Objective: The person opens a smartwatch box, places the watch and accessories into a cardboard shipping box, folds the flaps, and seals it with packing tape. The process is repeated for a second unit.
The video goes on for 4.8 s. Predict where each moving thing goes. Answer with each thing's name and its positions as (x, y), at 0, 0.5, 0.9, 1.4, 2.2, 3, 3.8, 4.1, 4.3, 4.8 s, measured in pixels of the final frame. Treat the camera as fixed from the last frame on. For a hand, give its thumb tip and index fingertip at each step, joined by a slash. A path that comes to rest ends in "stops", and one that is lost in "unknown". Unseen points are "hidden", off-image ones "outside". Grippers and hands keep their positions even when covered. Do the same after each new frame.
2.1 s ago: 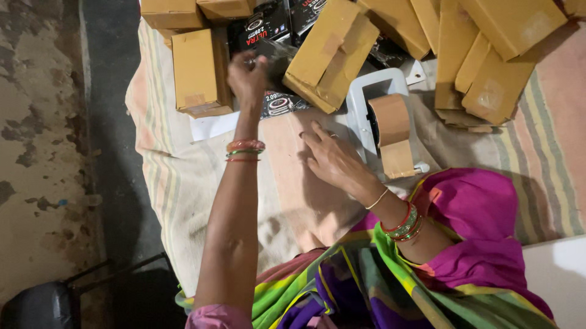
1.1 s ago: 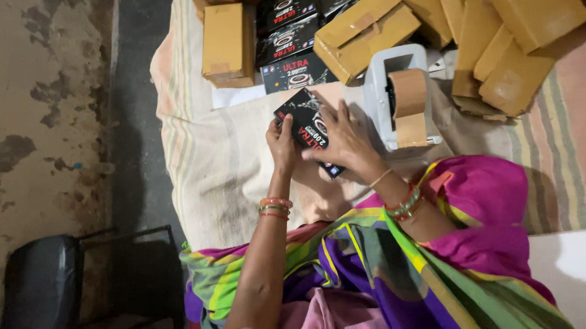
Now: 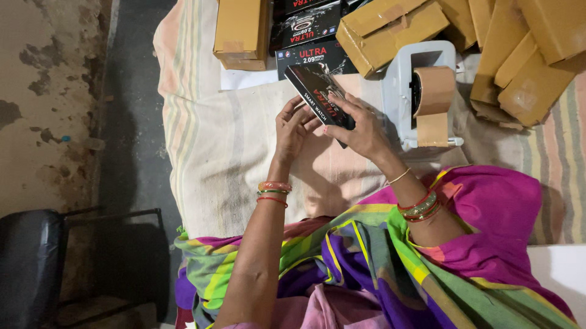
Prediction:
black smartwatch box lid: (322, 99) (328, 93) (349, 82) (350, 79) (331, 110) (317, 129) stops
white smartwatch box tray: (309, 114) (315, 112) (319, 108) (314, 113) (311, 112) (315, 127) (326, 108) (360, 78) (375, 63) (347, 68)
long orange watch strap: hidden (315, 112) (310, 114) (305, 119) (299, 118) (303, 128) (314, 118) (318, 114) (324, 112) (336, 126)
white charging cable: hidden hidden (330, 102) (327, 108) (316, 114) (320, 131) (325, 166) stops
smartwatch body: hidden (345, 133) (341, 135) (333, 143) (328, 150) (327, 164) (357, 155) (370, 151) stops
left hand: (305, 107)/(307, 94) (299, 112)/(301, 94) (301, 106)/(298, 94) (290, 104)/(295, 97) (278, 107)/(284, 100) (301, 108)/(307, 103) (287, 108)/(302, 104) (287, 104)/(298, 97) (310, 110)/(303, 96) (340, 130)/(333, 117)
right hand: (326, 132)/(332, 95) (334, 120)/(338, 89) (352, 107)/(357, 84) (369, 106)/(365, 71) (348, 151)/(343, 104) (327, 112)/(330, 119) (333, 118)/(335, 112) (363, 87)/(370, 87) (380, 75)/(376, 78) (361, 80)/(354, 82)

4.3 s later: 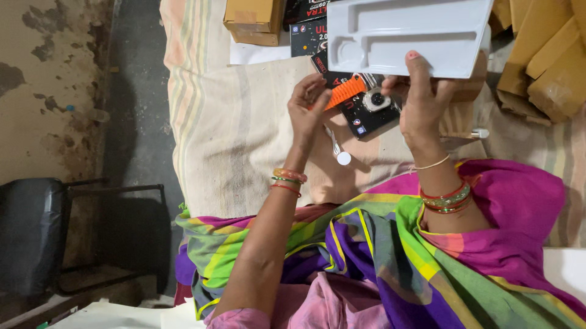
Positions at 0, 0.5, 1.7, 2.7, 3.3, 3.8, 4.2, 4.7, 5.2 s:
white smartwatch box tray: (407, 38) (374, 44) (328, 68) (341, 85) (343, 91) stops
long orange watch strap: (342, 93) (355, 109) (355, 88) (366, 59) (351, 74) (346, 76) stops
orange watch strap with buckle: hidden hidden (369, 80) (391, 47) (367, 60) (365, 53) (368, 56) (369, 57) (378, 59)
left hand: (328, 90)/(321, 74) (359, 112)/(352, 99) (346, 108)/(320, 88) (295, 104)/(286, 80) (299, 103)/(294, 81) stops
right hand: (412, 53)/(407, 56) (389, 58)/(380, 60) (375, 82)/(379, 66) (405, 53)/(413, 37) (378, 63)/(387, 48) (378, 54)/(387, 43) (382, 53)/(396, 42) (383, 54)/(391, 40) (387, 57)/(405, 36)

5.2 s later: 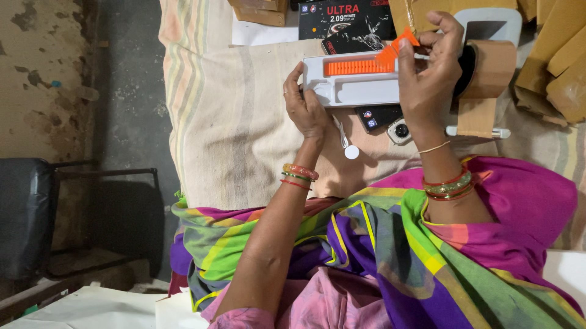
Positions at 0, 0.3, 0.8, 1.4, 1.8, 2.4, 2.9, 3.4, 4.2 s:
white smartwatch box tray: (357, 80) (357, 80) (359, 79) (359, 80) (361, 79) (360, 81) (361, 82) (360, 81) (352, 69)
long orange watch strap: (357, 67) (355, 68) (347, 68) (342, 68) (340, 68) (355, 72) (344, 73) (342, 72) (331, 66)
orange watch strap with buckle: (396, 48) (375, 50) (372, 66) (362, 68) (365, 66) (383, 57) (376, 66) (373, 68) (361, 56)
right hand: (407, 46)/(429, 24) (382, 53)/(382, 52) (409, 51)/(402, 29) (357, 76)/(359, 57) (333, 94)/(346, 69) (397, 49)/(409, 43) (391, 60)/(400, 47) (396, 68)/(403, 56) (342, 138)/(344, 136)

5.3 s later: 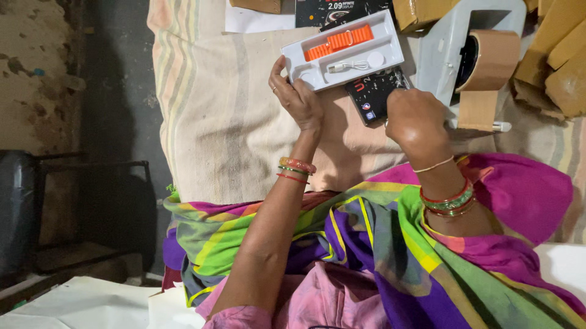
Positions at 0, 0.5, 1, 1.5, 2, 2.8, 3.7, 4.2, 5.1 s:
black smartwatch box lid: (374, 90) (374, 90) (374, 90) (374, 90) (374, 90) (374, 90) (378, 99) (403, 120) (361, 72)
white smartwatch box tray: (342, 52) (352, 57) (348, 55) (354, 56) (359, 57) (361, 59) (307, 36) (348, 70) (342, 100)
long orange watch strap: (320, 52) (331, 52) (328, 53) (334, 52) (336, 55) (337, 56) (285, 46) (332, 64) hidden
orange watch strap with buckle: (350, 37) (362, 42) (361, 39) (366, 39) (369, 39) (369, 44) (302, 20) (363, 61) hidden
white charging cable: (357, 64) (366, 69) (337, 73) (345, 71) (350, 73) (357, 75) (326, 37) hidden hidden
smartwatch body: (390, 125) (385, 112) (356, 62) (364, 57) (358, 65) (324, 83) (290, 73) (310, 81) hidden
left hand: (294, 82)/(282, 59) (294, 79)/(283, 57) (293, 78)/(285, 57) (293, 79)/(286, 57) (296, 78)/(296, 60) (301, 74)/(294, 59) (273, 80)/(257, 68) (290, 68)/(290, 59) (286, 60)/(299, 58)
right hand: (401, 120)/(399, 114) (386, 131)/(400, 98) (419, 30)/(364, 39) (422, 29)/(375, 27) (358, 68)/(358, 54) (344, 74)/(349, 71) (366, 138)/(401, 94) (422, 179)/(434, 105) (367, 107)/(369, 51)

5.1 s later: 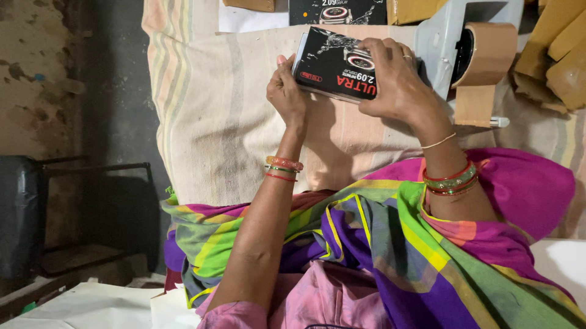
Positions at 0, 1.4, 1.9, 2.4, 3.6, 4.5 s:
black smartwatch box lid: (348, 69) (363, 60) outside outside (584, 10) (444, 18)
brown cardboard shipping box: (417, 10) (417, 10) (403, 1) outside (363, 70) (344, 95)
left hand: (281, 58)/(295, 56) (298, 12)/(307, 8) unknown
right hand: (363, 104)/(363, 47) (368, 68)/(375, 43) outside outside outside (418, 31)/(423, 20)

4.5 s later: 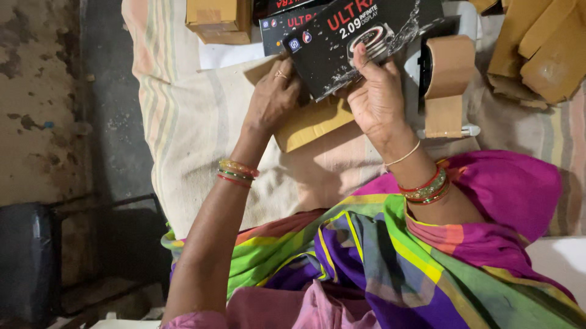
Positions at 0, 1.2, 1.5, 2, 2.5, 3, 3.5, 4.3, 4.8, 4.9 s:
black smartwatch box lid: (362, 38) (424, 21) (421, 26) (349, 61) (363, 36) (322, 72) (326, 81) (322, 92) stops
brown cardboard shipping box: (311, 111) (315, 94) (310, 94) (333, 139) (345, 111) (331, 110) (328, 105) (325, 95) (326, 89) (326, 89)
left hand: (298, 88)/(299, 74) (341, 118)/(325, 115) (355, 130)/(330, 101) (364, 108)/(357, 73) (361, 157)/(350, 153) (318, 113)/(311, 121) (291, 89)/(276, 52) (276, 44)/(270, 45) (265, 40)/(258, 51) (265, 40)/(257, 51)
right hand: (359, 48)/(363, 37) (454, 8)/outside (457, 4)/outside (378, 66)/(371, 36) (373, 40)/(387, 19) (335, 95)/(339, 65) (336, 100)/(359, 78) (345, 83)/(341, 47) (345, 94)/(336, 67) (344, 106)/(337, 84)

